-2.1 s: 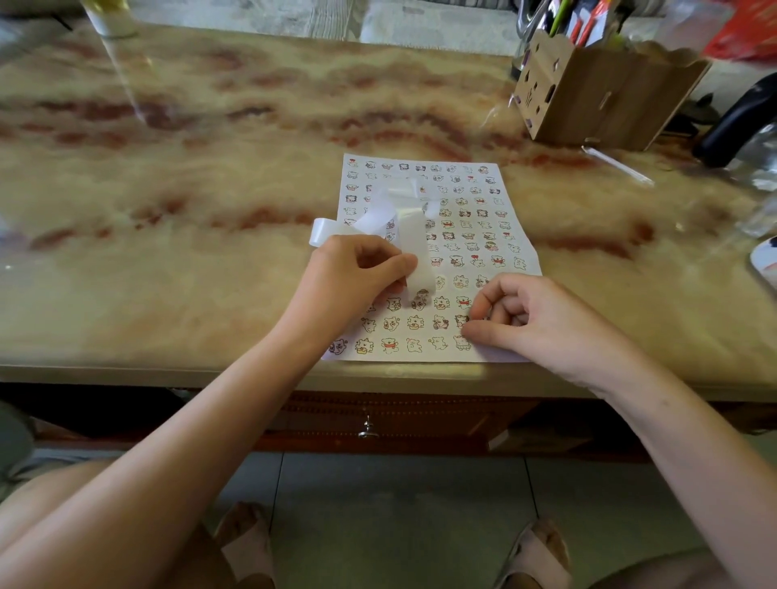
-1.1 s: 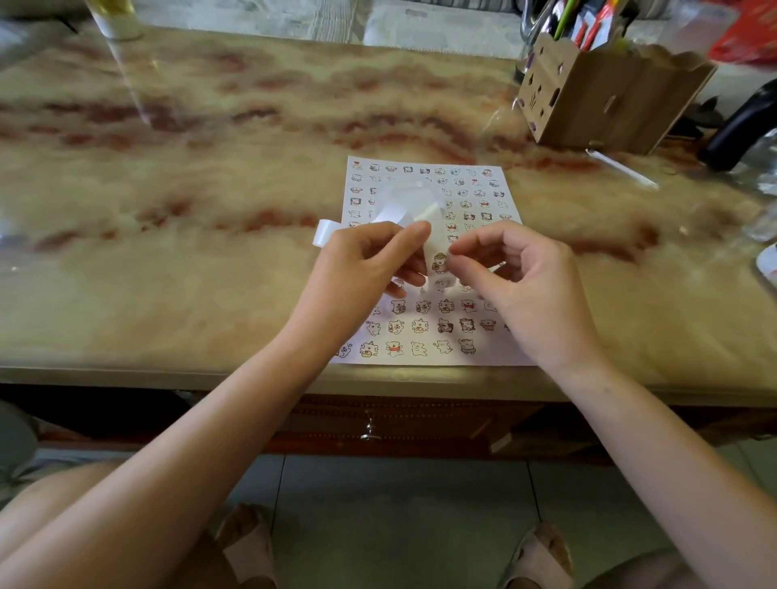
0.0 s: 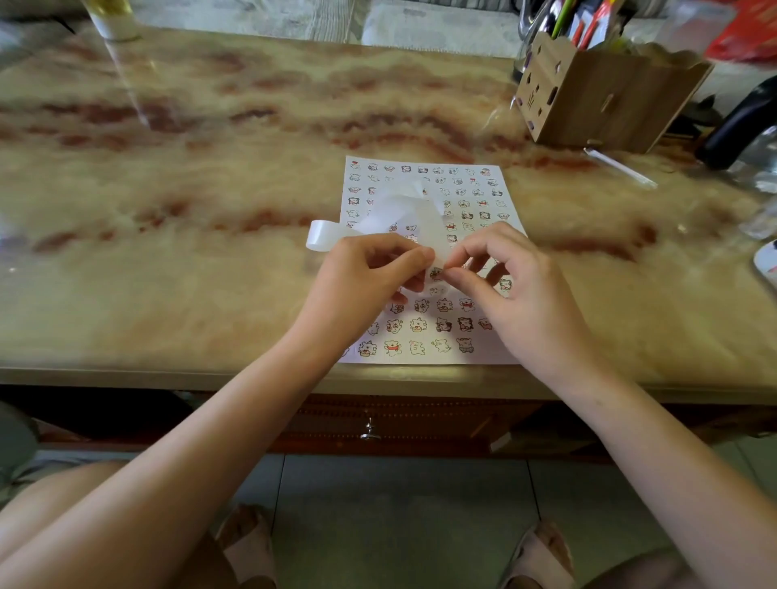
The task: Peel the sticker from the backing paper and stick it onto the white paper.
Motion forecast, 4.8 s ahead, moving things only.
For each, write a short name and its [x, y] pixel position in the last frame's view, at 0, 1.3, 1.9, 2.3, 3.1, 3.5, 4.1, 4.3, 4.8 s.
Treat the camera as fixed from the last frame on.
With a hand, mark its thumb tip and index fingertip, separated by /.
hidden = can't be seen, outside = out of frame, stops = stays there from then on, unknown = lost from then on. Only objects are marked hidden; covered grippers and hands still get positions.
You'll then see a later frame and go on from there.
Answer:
small round cartoon sticker: [436, 273] [491, 342] stops
left hand: [426, 251]/[434, 266] [418, 257]/[422, 278] [419, 259]/[423, 279] [420, 259]/[422, 281] [419, 259]/[422, 279] [416, 250]/[424, 273] [422, 226]/[428, 258] [443, 243]/[442, 267] [445, 249]/[448, 267]
right hand: [442, 271]/[447, 271] [481, 333]/[487, 337] [481, 338]/[486, 340] [479, 335]/[486, 339] [483, 332]/[497, 323] [484, 301]/[494, 302] [452, 263]/[451, 254] [457, 259]/[456, 250] [458, 263]/[456, 256]

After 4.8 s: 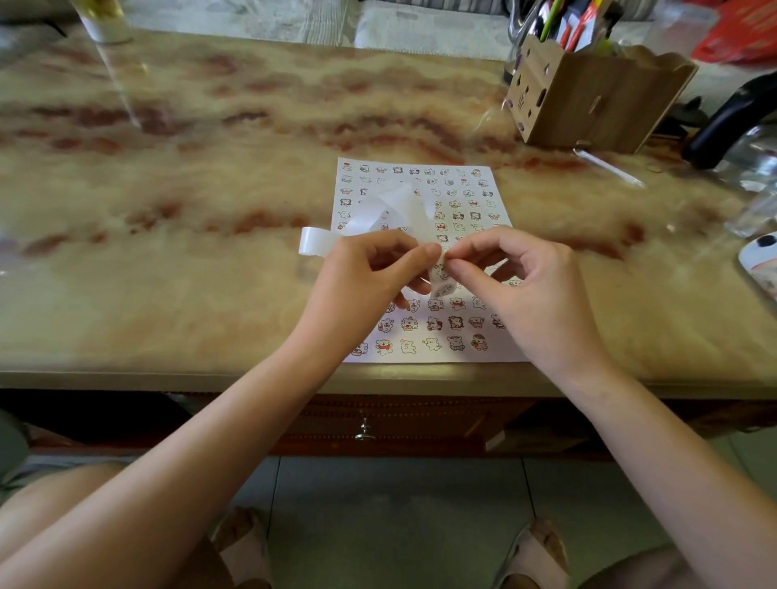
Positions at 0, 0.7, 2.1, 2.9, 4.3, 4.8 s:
translucent sticker backing strip: [415, 221] [417, 221] [417, 235] [417, 237] [416, 221] [433, 218]
small round cartoon sticker: [439, 271] [442, 271] [507, 339] stops
left hand: [434, 248]/[437, 266] [432, 248]/[436, 268] [422, 255]/[422, 281] [421, 255]/[422, 279] [417, 236]/[420, 262] [435, 231]/[438, 267]
right hand: [447, 263]/[446, 256] [450, 266]/[450, 261] [500, 329]/[505, 333] [492, 333]/[499, 336] [486, 271]/[487, 264] [457, 264]/[459, 253]

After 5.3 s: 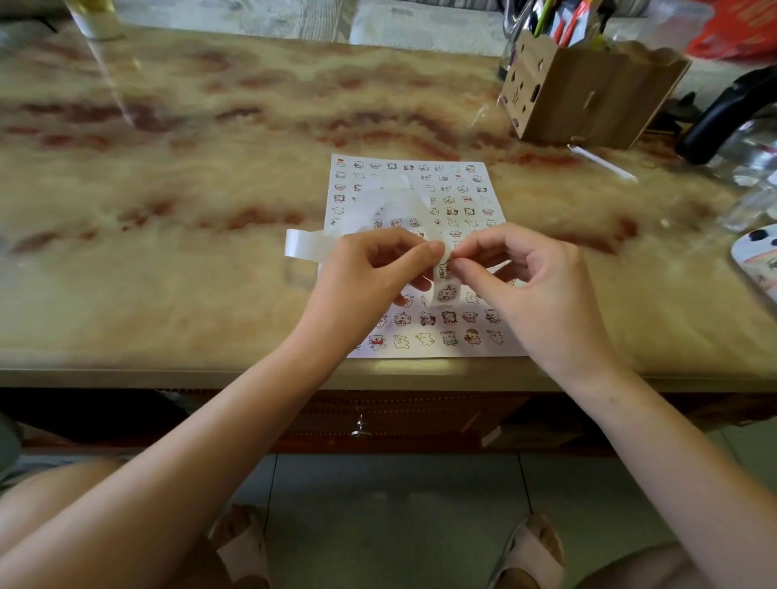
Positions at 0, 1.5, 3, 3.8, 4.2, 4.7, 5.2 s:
translucent sticker backing strip: [422, 216] [422, 231] [423, 232] [424, 219] [431, 219] [446, 224] [447, 224]
small round cartoon sticker: [444, 270] [522, 334] stops
small round cartoon sticker: hidden hidden hidden [445, 281] [448, 278] [458, 270] [458, 270]
left hand: [438, 245]/[441, 263] [429, 259]/[427, 287] [425, 262]/[425, 291] [423, 236]/[430, 257] [428, 230]/[437, 264] [448, 255]/[451, 268] [449, 254]/[454, 266]
right hand: [451, 264]/[451, 255] [515, 324]/[518, 329] [513, 325]/[524, 318] [466, 278]/[470, 267] [453, 275]/[455, 266] [463, 264]/[464, 253] [464, 262]/[463, 251]

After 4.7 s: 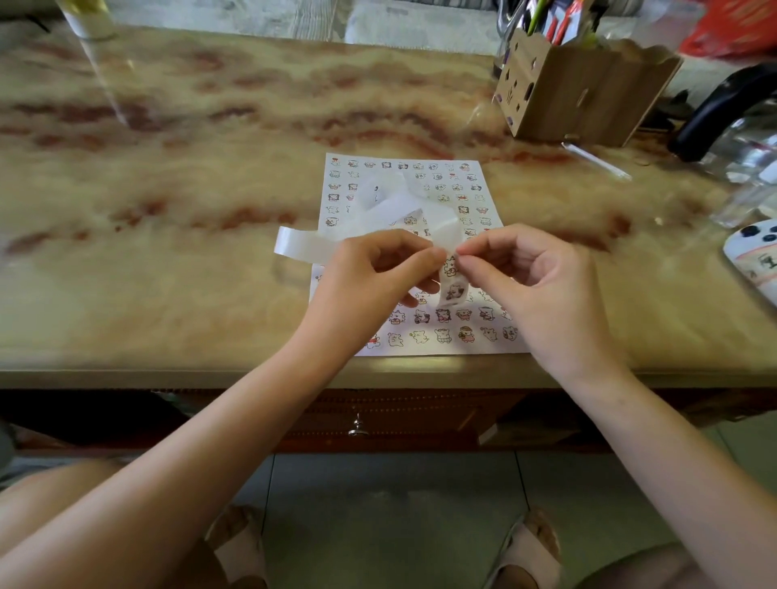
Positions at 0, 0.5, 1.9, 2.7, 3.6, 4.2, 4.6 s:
translucent sticker backing strip: [438, 221] [440, 221] [425, 229] [426, 235] stops
small round cartoon sticker: [450, 267] [450, 267] [526, 268] [539, 332] [537, 332] stops
left hand: [441, 252]/[444, 265] [442, 251]/[447, 264] [421, 254]/[428, 270] [419, 264]/[424, 281] stops
right hand: [456, 261]/[456, 250] [457, 259]/[455, 248] [533, 269]/[532, 269] [537, 330]/[539, 328] [529, 328]/[533, 326] [521, 328]/[530, 326] [533, 318]/[541, 315]

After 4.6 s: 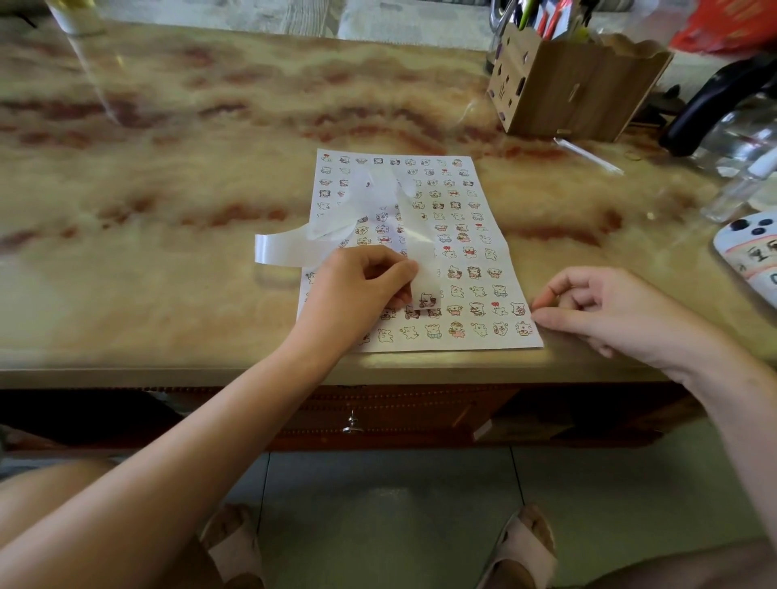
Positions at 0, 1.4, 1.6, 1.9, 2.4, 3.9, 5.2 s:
translucent sticker backing strip: [414, 234] [415, 235] [414, 234] [415, 232] [414, 231] [345, 180] [328, 163]
white paper sheet covered in stickers: [442, 248] [442, 248] [442, 248] [442, 248] [442, 248] [394, 235] [390, 214]
left hand: [409, 262]/[415, 281] [408, 264]/[416, 283] [408, 264]/[415, 282] [407, 264]/[416, 281] [407, 260]/[416, 277] [350, 214]/[349, 214] [327, 193]/[330, 193]
right hand: [524, 313]/[532, 309] [506, 317]/[533, 306] [493, 313]/[531, 306] [499, 303]/[533, 305] [507, 292]/[529, 299] [404, 343]/[387, 266] [421, 290]/[408, 251]

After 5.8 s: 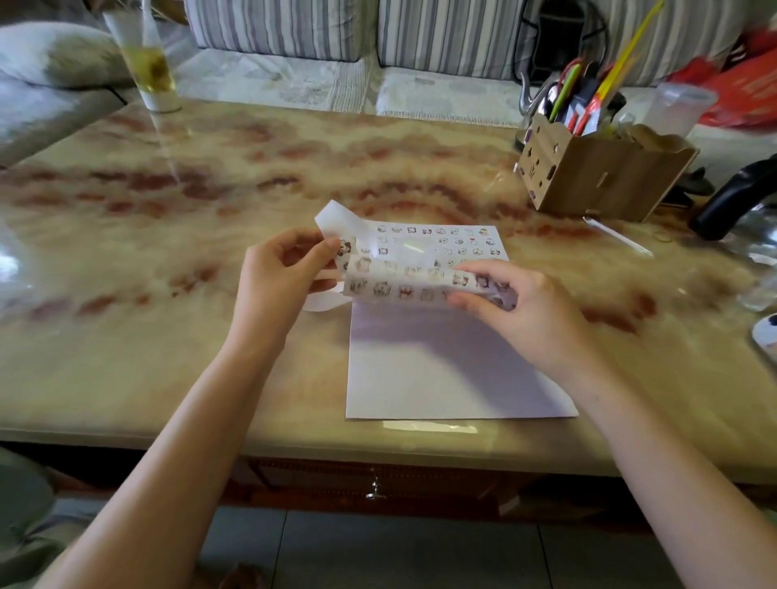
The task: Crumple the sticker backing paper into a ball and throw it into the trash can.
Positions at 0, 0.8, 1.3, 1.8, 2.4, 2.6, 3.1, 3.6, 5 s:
translucent sticker backing strip: [336, 223] [341, 213] [356, 220] [382, 235] [373, 233] [368, 237] [365, 244] [370, 247] [363, 262]
white paper sheet covered in stickers: [425, 261] [432, 251] [431, 237] stops
small round cartoon sticker: hidden hidden hidden [404, 303] [393, 295] [391, 295] [388, 301] [386, 306] [358, 385]
left hand: [333, 241]/[337, 238] [344, 232]/[349, 232] [362, 240]/[366, 244] [380, 246]/[385, 254] [388, 270]/[394, 279] [384, 267]/[392, 287] [383, 274]/[391, 291] [385, 282]/[389, 297] [375, 307]/[371, 325]
right hand: [447, 298]/[450, 267] [421, 194]/[426, 200] [436, 246]/[426, 238] [407, 274]/[409, 264] [399, 287]/[395, 282] [399, 288]/[395, 280] [394, 295]/[395, 291] [390, 305]/[395, 306] [355, 374]/[360, 381]

